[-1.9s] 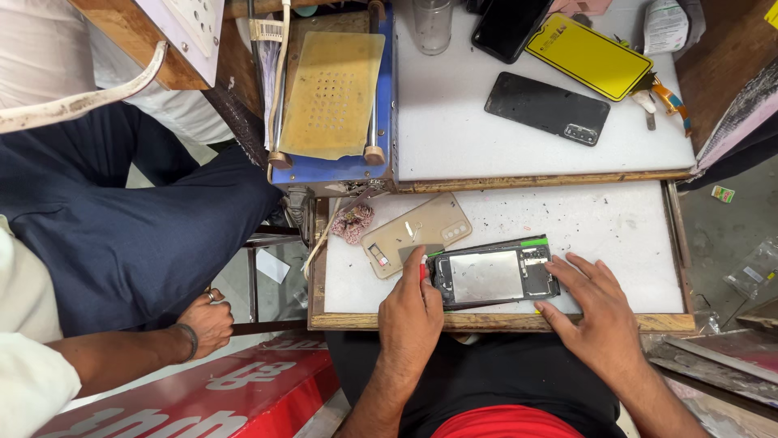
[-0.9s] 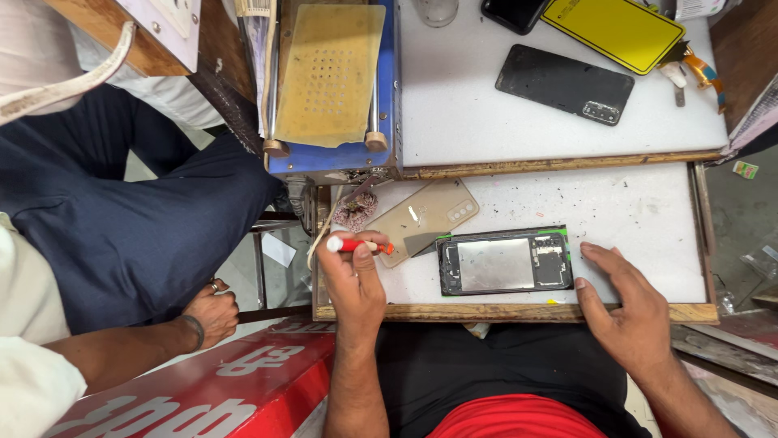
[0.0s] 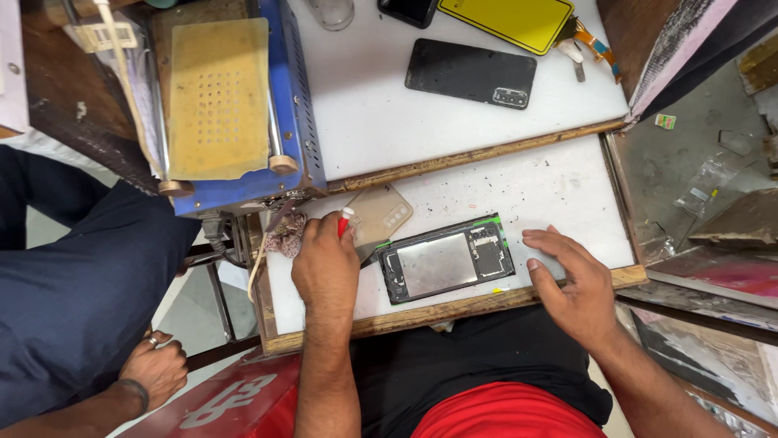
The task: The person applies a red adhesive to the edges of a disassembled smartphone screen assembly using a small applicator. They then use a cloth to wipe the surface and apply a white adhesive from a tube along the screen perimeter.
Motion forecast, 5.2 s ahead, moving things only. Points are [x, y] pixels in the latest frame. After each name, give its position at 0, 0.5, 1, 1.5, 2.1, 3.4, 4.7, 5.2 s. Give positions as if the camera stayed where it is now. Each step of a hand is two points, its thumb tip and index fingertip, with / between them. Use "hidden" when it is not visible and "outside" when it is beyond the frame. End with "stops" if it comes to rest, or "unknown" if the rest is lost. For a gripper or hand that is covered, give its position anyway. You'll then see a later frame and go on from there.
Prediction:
red precision screwdriver: [343, 224] [338, 225] [349, 213] [392, 262] [421, 296] [457, 248] [433, 290] [379, 313]
left hand: [352, 232]/[337, 217] [342, 231]/[334, 215] [342, 227]/[335, 225] [414, 269]/[404, 257] [441, 298]/[436, 288] [459, 251]/[460, 236] [443, 270]/[439, 249] [400, 295]/[395, 277]
right hand: [533, 262]/[529, 240] [536, 261]/[530, 239] [533, 261]/[527, 241] [512, 280]/[499, 256] [472, 309]/[475, 304] [517, 236]/[505, 220] [506, 256]/[485, 246] [497, 267]/[475, 256]

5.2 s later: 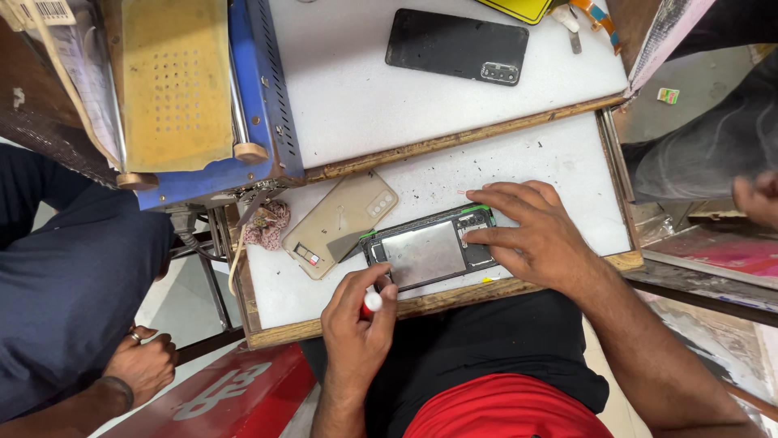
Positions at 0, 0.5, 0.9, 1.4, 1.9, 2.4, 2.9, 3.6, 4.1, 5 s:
red precision screwdriver: [370, 304] [271, 291] [277, 276] [290, 278] [421, 242] [430, 241] [432, 242] [480, 257] hidden hidden
left hand: [391, 285]/[385, 266] [282, 288]/[241, 283] [297, 269]/[238, 261] [308, 270]/[238, 265] [443, 246]/[397, 213] [446, 245]/[407, 211] [447, 246]/[413, 213] [492, 259]/[520, 249] [484, 258]/[509, 240] [481, 249]/[500, 234]
right hand: [493, 251]/[470, 240] [509, 217]/[482, 208] [524, 198]/[506, 195] [511, 210]/[493, 200] [507, 249]/[479, 241] [492, 255]/[475, 244] [491, 256]/[475, 243] [492, 265]/[476, 242] [495, 257]/[478, 241] [499, 256]/[481, 242]

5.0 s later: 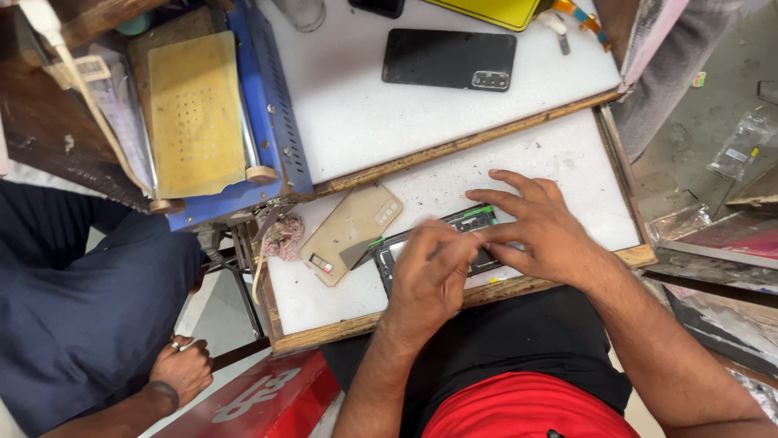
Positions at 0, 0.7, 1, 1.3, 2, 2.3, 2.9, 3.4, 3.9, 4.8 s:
red precision screwdriver: hidden [303, 290] [280, 300] [284, 297] [282, 294] [282, 297] [403, 275] [410, 288] [411, 289] [412, 254]
left hand: [471, 248]/[483, 232] [312, 282]/[264, 277] [288, 293]/[239, 291] [291, 287]/[242, 281] [291, 289]/[246, 281] [294, 290]/[239, 284] [417, 278]/[363, 257] [426, 289]/[374, 278] [427, 287]/[379, 272] [429, 254]/[385, 242]
right hand: [495, 255]/[476, 242] [510, 233]/[487, 234] [504, 358]/[484, 348] [547, 282]/[547, 268] [552, 251]/[546, 242] [501, 336]/[485, 324] [462, 278]/[454, 261] [458, 279]/[459, 269] [457, 282]/[459, 275] [497, 248]/[496, 231]

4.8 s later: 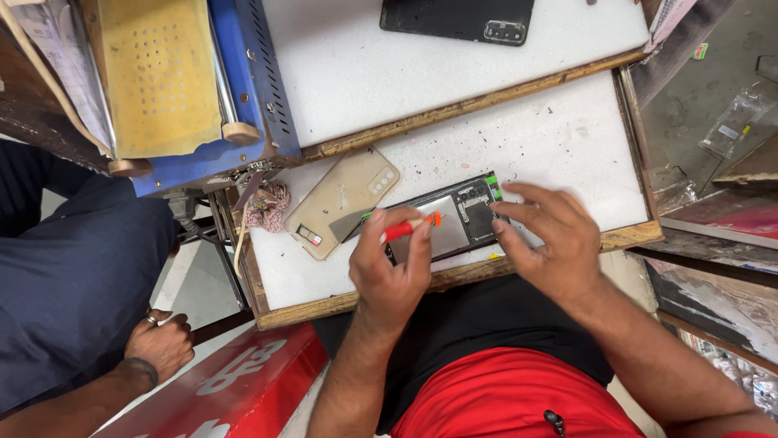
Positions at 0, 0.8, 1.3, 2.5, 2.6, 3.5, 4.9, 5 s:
red precision screwdriver: [407, 227] [454, 196] hidden hidden hidden hidden [283, 257] [277, 248]
left hand: [424, 227]/[378, 214] [463, 203]/[450, 184] [453, 207]/[478, 171] [472, 192]/[487, 161] [472, 187]/[481, 158] [467, 194]/[484, 169] [288, 251]/[265, 243] [295, 241]/[238, 235]
right hand: [495, 221]/[496, 202] [485, 237]/[486, 215] [477, 261]/[493, 178] [477, 254]/[492, 176] [479, 255]/[492, 177] [477, 255]/[493, 174] [499, 220]/[507, 177] [505, 215]/[514, 176]

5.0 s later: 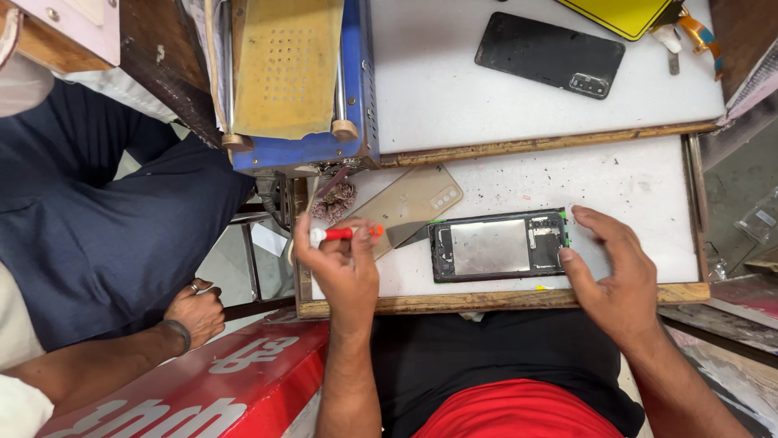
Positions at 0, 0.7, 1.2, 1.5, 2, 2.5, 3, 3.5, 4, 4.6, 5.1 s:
red precision screwdriver: [345, 234] [384, 234] [507, 252] [517, 255] [538, 267] [518, 263] [533, 267] [547, 273] hidden hidden hidden
left hand: [362, 231]/[313, 214] [399, 232]/[346, 205] [519, 259]/[485, 212] [530, 265]/[499, 217] [549, 272]/[531, 239] [531, 265]/[506, 242] [542, 273]/[526, 251] [548, 283]/[565, 276] [552, 291]/[582, 271] [556, 281]/[587, 271] [555, 289]/[597, 284]
right hand: [565, 251]/[583, 216] [594, 251]/[601, 231] [544, 279]/[550, 256] [552, 278]/[557, 269] [550, 276]/[557, 270] [537, 289]/[543, 248] [535, 289]/[543, 245] [534, 285]/[545, 246] [538, 284]/[541, 247] [546, 286]/[548, 252] [546, 285]/[547, 257]

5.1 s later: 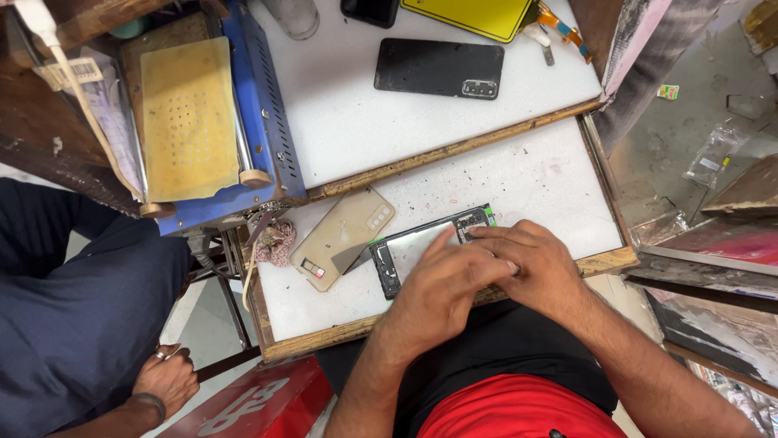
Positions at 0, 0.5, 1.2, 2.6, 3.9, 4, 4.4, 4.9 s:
red precision screwdriver: hidden hidden hidden [310, 282] [322, 262] [364, 254] [444, 251] [457, 254]
left hand: [486, 277]/[515, 263] [492, 280]/[516, 270] [488, 270]/[507, 256] [319, 293]/[304, 271] [341, 256]/[284, 247] [383, 252]/[330, 236] [463, 255]/[421, 227] [472, 258]/[437, 235]
right hand: [485, 273]/[478, 246] [489, 267]/[480, 242] [486, 267]/[479, 245] [508, 238]/[495, 213] [512, 237]/[505, 223] [505, 244]/[499, 224] [487, 261]/[486, 241] [489, 261]/[490, 250]

